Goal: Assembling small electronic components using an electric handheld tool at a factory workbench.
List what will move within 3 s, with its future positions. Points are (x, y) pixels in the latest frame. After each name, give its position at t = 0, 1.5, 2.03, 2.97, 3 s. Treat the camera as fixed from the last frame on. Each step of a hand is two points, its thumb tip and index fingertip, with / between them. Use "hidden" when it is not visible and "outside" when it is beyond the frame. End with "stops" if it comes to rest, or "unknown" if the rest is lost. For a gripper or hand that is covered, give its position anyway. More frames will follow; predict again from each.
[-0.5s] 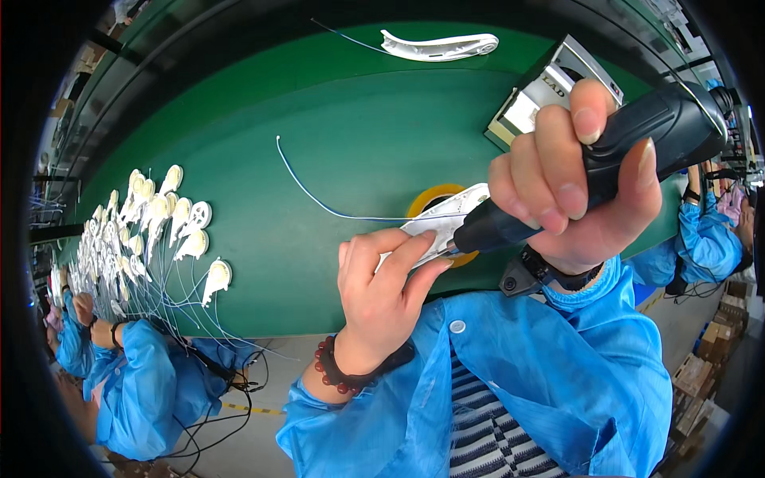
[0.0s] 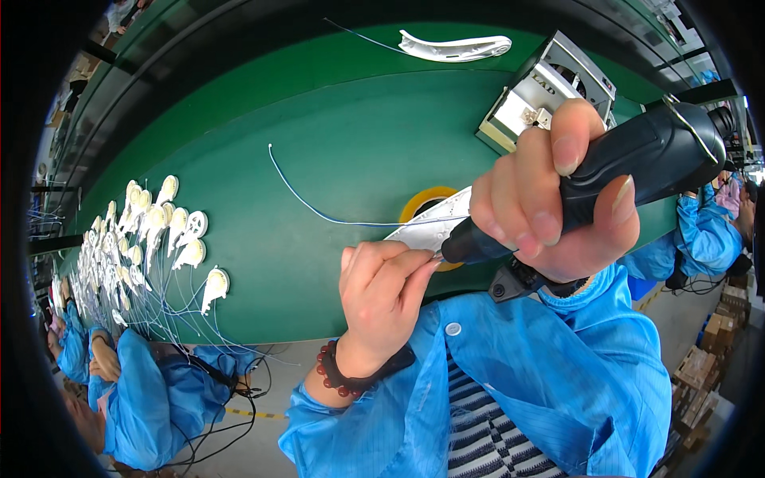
black electric screwdriver: (598, 182) (570, 242) (666, 211) (722, 221) (721, 217)
white plastic housing with blue wire: (428, 227) (433, 229) (428, 228) outside outside
left hand: (428, 263)/(424, 257) (435, 260)/(414, 214) (421, 265)/(409, 214) (405, 56)/(426, 51) (422, 72)/(441, 74)
right hand: (652, 191)/(574, 159) (460, 280)/(475, 215) (628, 356)/(571, 258) (737, 280)/(734, 253) (734, 281)/(731, 260)

